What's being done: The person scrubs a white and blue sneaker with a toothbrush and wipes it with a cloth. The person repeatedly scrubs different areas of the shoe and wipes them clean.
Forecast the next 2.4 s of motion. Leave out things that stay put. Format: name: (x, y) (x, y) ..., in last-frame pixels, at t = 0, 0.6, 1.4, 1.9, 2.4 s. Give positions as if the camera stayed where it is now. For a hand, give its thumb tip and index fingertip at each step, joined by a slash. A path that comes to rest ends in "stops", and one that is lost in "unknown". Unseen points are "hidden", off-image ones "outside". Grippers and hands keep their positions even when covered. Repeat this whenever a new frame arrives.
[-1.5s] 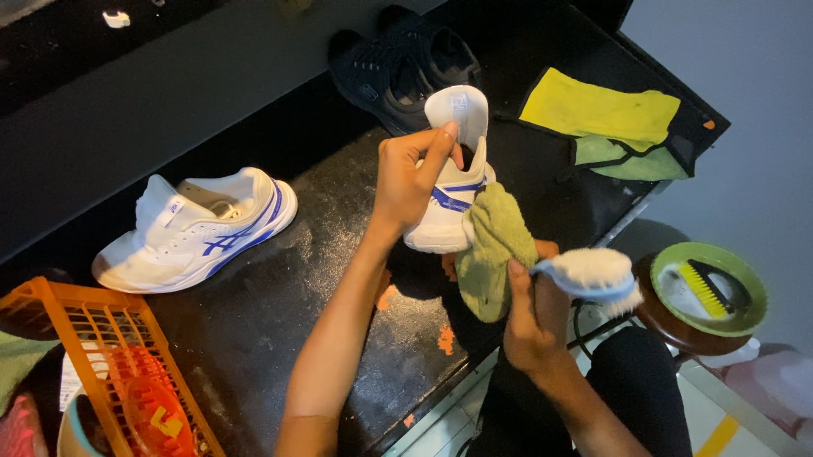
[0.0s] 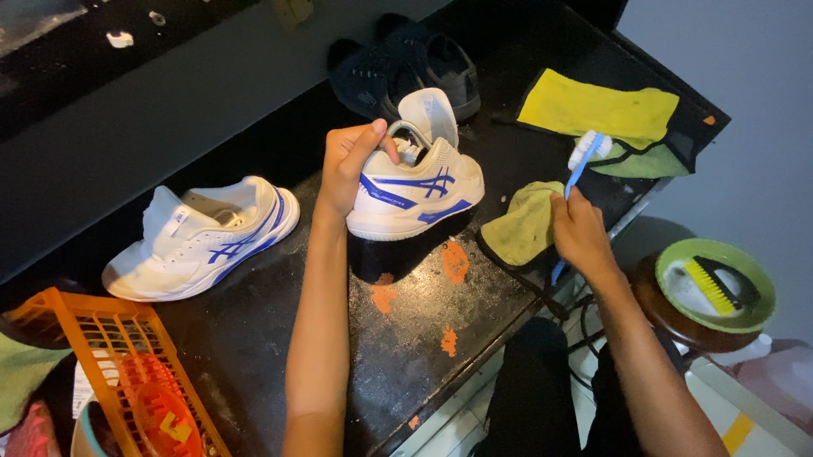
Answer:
white and blue sneaker: (417, 184) (424, 183) (433, 181) (457, 175) (466, 198)
blue brush with white bristles: (574, 184) (564, 185) (579, 184) (553, 240) (552, 251)
olive green cloth: (521, 228) (526, 218) (520, 196) stops
left hand: (384, 125)/(397, 163) (388, 128)/(400, 166) (448, 142)/(442, 177) (498, 178)/(487, 197) (542, 224)/(520, 233)
right hand: (559, 194)/(553, 206) (547, 192)/(554, 200) (566, 201)/(572, 202) (537, 239)/(525, 230) (542, 252)/(526, 256)

